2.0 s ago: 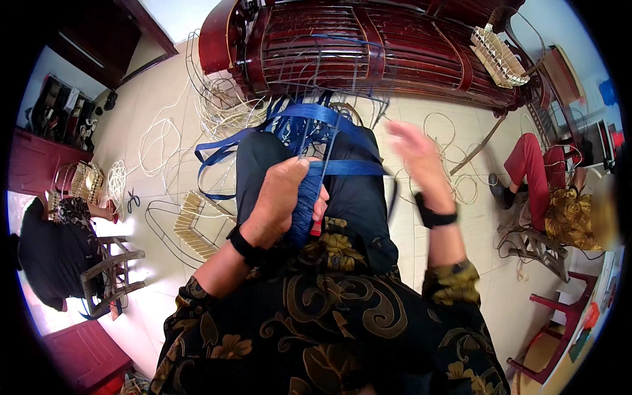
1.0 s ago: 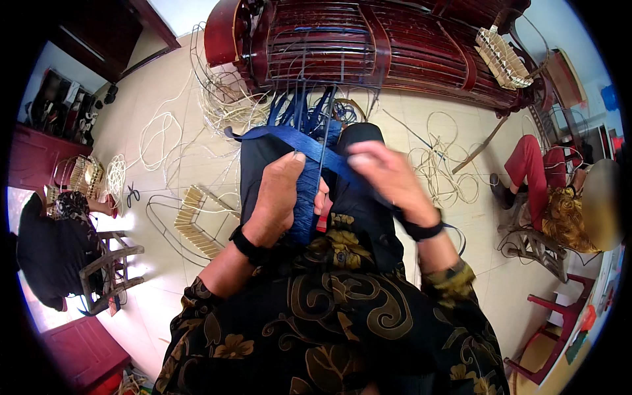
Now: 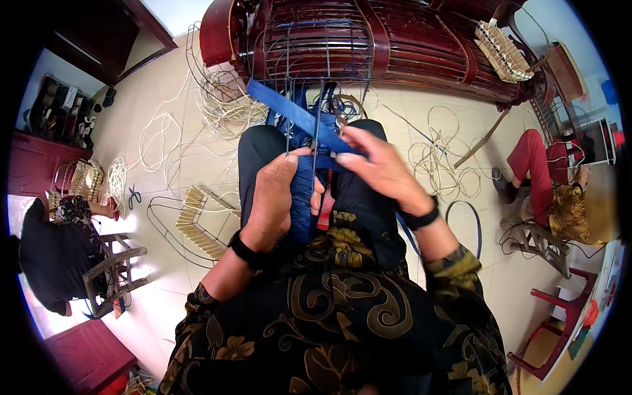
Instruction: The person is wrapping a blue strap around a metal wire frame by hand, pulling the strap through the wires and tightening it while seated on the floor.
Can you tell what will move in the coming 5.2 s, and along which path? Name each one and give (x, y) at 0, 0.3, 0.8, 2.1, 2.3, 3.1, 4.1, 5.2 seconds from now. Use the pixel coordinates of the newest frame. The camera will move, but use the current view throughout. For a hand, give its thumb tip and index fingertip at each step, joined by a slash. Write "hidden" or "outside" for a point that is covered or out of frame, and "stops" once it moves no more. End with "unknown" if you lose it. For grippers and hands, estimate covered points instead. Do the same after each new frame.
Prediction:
metal wire basket frame with blue-wrapped handle: (308, 123) (303, 124) (330, 127) (365, 138) (360, 130) (359, 128) (380, 122) (375, 106)
long blue strap: (321, 132) (375, 121) (351, 170) (368, 192) (367, 186) (371, 183) (374, 165) (390, 149)
left hand: (292, 154)/(310, 153) (290, 158)/(309, 154) (312, 159)/(330, 158) (345, 184)/(346, 197) (343, 184)/(344, 191) (346, 181)/(352, 188) (364, 178)/(370, 165) (355, 147)/(369, 135)
right hand: (358, 154)/(355, 136) (451, 168)/(447, 162) (376, 164)/(367, 154) (377, 191)/(389, 207) (377, 184)/(391, 200) (384, 180)/(397, 197) (364, 148)/(365, 163) (371, 140)/(369, 154)

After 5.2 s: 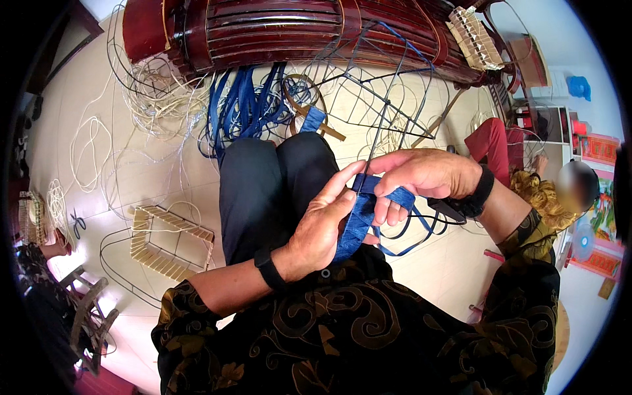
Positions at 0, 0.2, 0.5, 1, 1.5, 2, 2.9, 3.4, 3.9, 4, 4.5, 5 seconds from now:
metal wire basket frame with blue-wrapped handle: (377, 133) (378, 130) (382, 127) (379, 126) (367, 131) (369, 141) (337, 144) (335, 156) (310, 158) (301, 157) (336, 160) (325, 161)
long blue strap: (397, 196) (398, 187) (398, 183) (397, 181) (375, 175) (348, 158) (238, 152) (278, 162) (336, 182) (318, 176) (216, 158) (332, 197)
left hand: (355, 191)/(363, 165) (357, 184)/(365, 160) (363, 183)/(367, 160) (362, 176)/(377, 161) (344, 157)/(351, 157) (313, 158)/(313, 145) (140, 143)/(145, 132) (153, 146)/(129, 120) (311, 179)/(318, 160) (277, 171)/(272, 170) (35, 244)/(36, 236) (294, 212)/(298, 194)
right hand: (377, 186)/(368, 194) (372, 173)/(366, 188) (366, 153)/(368, 192) (364, 141)/(353, 187) (366, 158)/(369, 147) (346, 191)/(340, 187) (338, 187)/(328, 191) (339, 181)/(328, 186) (318, 207)/(309, 214) (316, 210)/(306, 217) (336, 198)/(325, 203) (328, 214)/(316, 218)

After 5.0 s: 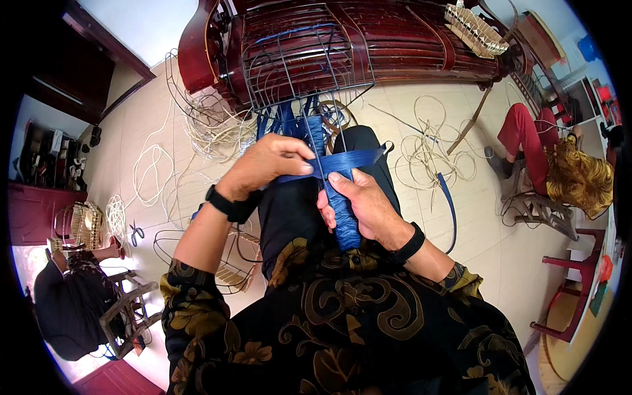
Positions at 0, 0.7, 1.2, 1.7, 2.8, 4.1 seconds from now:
long blue strap: (336, 162) (279, 166) (253, 134) (267, 170) (278, 180) (275, 179)
left hand: (305, 172)/(310, 163) (146, 175)/(142, 160) (172, 176)/(181, 177) (162, 198)/(169, 197) (310, 158)/(316, 170) (304, 153)/(317, 167)
right hand: (332, 175)/(325, 181) (333, 169)/(327, 178) (337, 171)/(328, 177) (335, 168)/(328, 175) (323, 188)/(320, 184) (339, 169)/(345, 183)

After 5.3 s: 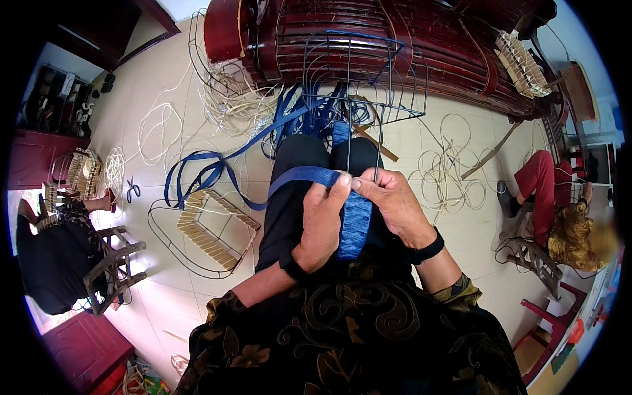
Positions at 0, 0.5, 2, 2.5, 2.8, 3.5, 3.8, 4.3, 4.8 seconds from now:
metal wire basket frame with blue-wrapped handle: (359, 140) (358, 139) (377, 141) (386, 142) (393, 145) (378, 146) (381, 152) (374, 154) (371, 158)
long blue strap: (296, 175) (298, 173) (360, 125) (372, 134) (383, 136) (361, 117) (371, 126) (361, 129) (358, 147)
left hand: (343, 177)/(353, 183) (347, 174)/(364, 174) (367, 171)/(380, 169) (370, 162)/(382, 169) (376, 158)/(392, 167) (368, 162)/(375, 156) (371, 169)/(378, 163) (362, 169)/(368, 175) (361, 177)/(366, 183)
right hand: (353, 181)/(354, 190) (372, 168)/(374, 174) (391, 162)/(386, 152) (397, 173)/(399, 163) (405, 178)/(404, 166) (379, 146)/(383, 131) (395, 146)/(402, 135) (392, 154)/(372, 142) (404, 154)/(363, 164)

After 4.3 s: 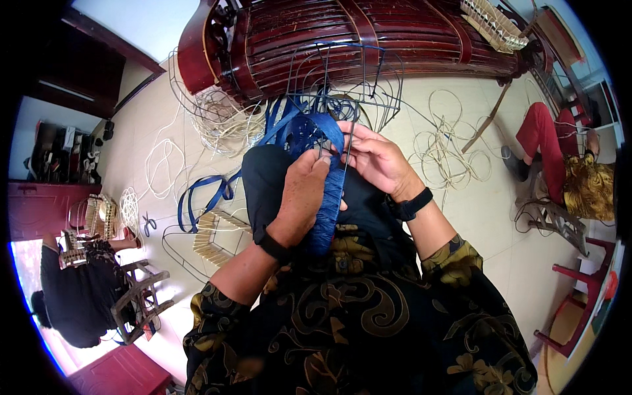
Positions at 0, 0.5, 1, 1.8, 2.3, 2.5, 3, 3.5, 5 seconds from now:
metal wire basket frame with blue-wrapped handle: (338, 140) (335, 145) (321, 141) (311, 141) (283, 155) (275, 154) (296, 146) (280, 150) (332, 135)
long blue strap: (321, 120) (318, 137) (381, 147) (346, 162) (393, 140) (390, 160) (311, 165) (390, 168) (364, 174)
left hand: (329, 157)/(338, 162) (328, 164)/(337, 169) (305, 170)/(319, 165) (302, 162)/(315, 163) (275, 166)/(287, 165) (263, 167)/(274, 164) (285, 168)/(296, 157) (266, 168)/(278, 155) (305, 162)/(344, 163)
right hand: (356, 137)/(335, 130) (363, 132)/(329, 152) (487, 170)/(451, 133) (412, 150)/(407, 132) (556, 189)/(551, 181) (583, 229)/(583, 231) (334, 172)/(335, 176) (579, 225)/(582, 230) (346, 184)/(349, 186)

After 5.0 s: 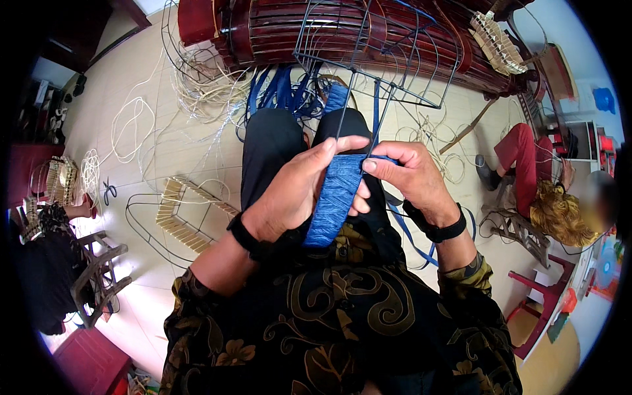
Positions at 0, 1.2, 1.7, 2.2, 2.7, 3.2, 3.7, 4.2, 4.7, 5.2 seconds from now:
metal wire basket frame with blue-wrapped handle: (360, 114) (354, 120) (373, 129) (374, 127) (373, 127) (373, 119) (371, 115) (384, 112) (394, 115) (396, 110)
long blue strap: (385, 160) (382, 188) (395, 186) (389, 182) (390, 174) (385, 180) (379, 174) (397, 159) (404, 154) (405, 159)
left hand: (330, 136)/(364, 145) (344, 172)/(361, 173) (355, 163)/(382, 174) (365, 191)/(372, 185) (363, 192)/(366, 184) (358, 175)/(369, 169) (367, 169)/(378, 171) (352, 153)/(375, 152) (370, 158)/(380, 144) (372, 158)/(383, 135)
right hand: (365, 167)/(366, 170) (363, 188)/(365, 201) (383, 189)/(381, 196) (381, 187)/(384, 187) (382, 180)/(390, 182) (388, 184)/(400, 194) (367, 155)/(368, 173) (390, 139)/(381, 144) (388, 137)/(383, 150) (385, 146)/(375, 145)

